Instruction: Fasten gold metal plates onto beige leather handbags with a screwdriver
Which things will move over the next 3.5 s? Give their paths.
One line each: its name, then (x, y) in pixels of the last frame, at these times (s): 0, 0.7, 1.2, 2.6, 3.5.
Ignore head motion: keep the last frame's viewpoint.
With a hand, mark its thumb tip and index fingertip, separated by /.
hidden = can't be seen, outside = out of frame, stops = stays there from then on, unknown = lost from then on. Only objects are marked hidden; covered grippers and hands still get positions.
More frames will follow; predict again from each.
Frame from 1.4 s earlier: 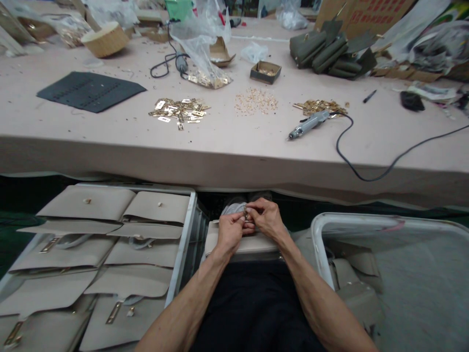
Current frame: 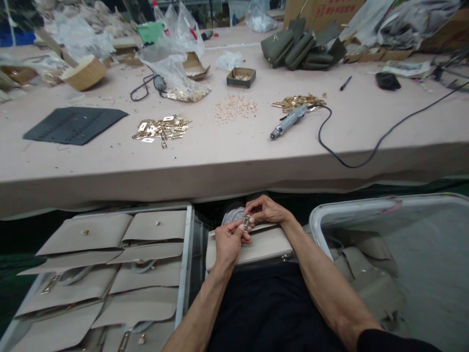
left hand: (248, 224)/(250, 220) (248, 228)/(252, 220) (252, 228)/(259, 225) (252, 229)/(255, 227) (254, 230)/(252, 227)

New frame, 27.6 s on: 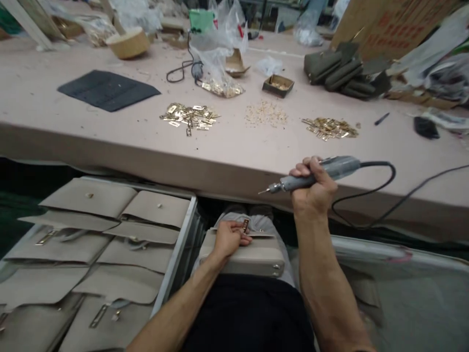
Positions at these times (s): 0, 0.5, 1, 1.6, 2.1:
grey corded electric screwdriver: (315, 175) (284, 218) (278, 219) (263, 226) (261, 226)
right hand: (310, 158)/(318, 159) (271, 208)/(277, 207) (262, 211)/(267, 210) (238, 227)/(243, 229) (237, 239)/(245, 233)

